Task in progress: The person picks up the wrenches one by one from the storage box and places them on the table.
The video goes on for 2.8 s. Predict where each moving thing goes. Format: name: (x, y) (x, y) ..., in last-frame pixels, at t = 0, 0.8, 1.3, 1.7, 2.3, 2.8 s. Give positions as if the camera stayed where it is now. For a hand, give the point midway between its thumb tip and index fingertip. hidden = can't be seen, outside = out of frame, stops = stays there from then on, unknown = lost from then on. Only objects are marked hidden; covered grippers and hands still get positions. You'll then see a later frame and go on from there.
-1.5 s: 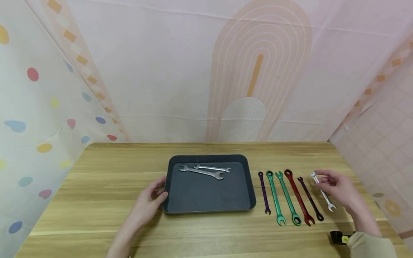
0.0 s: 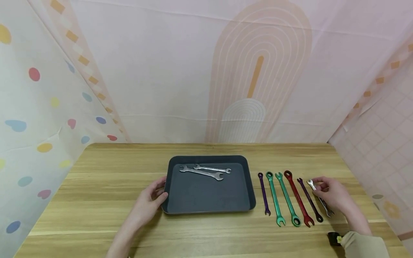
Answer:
right hand: (303, 184) (302, 184) (297, 176) (279, 171) (258, 171) (241, 172)

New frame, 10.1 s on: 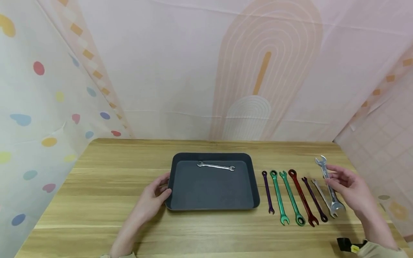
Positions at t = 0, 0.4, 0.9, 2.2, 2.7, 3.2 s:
large silver open-end wrench: (330, 184) (338, 190) (338, 197) stops
right hand: (312, 174) (319, 179) (322, 184) (319, 185) (320, 185) (308, 170)

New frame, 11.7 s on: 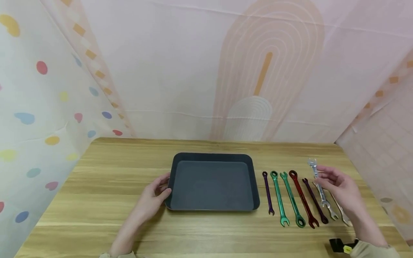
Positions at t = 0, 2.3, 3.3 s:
slim shiny silver open-end wrench: (319, 184) (348, 200) (348, 200)
right hand: (304, 173) (331, 189) (333, 189)

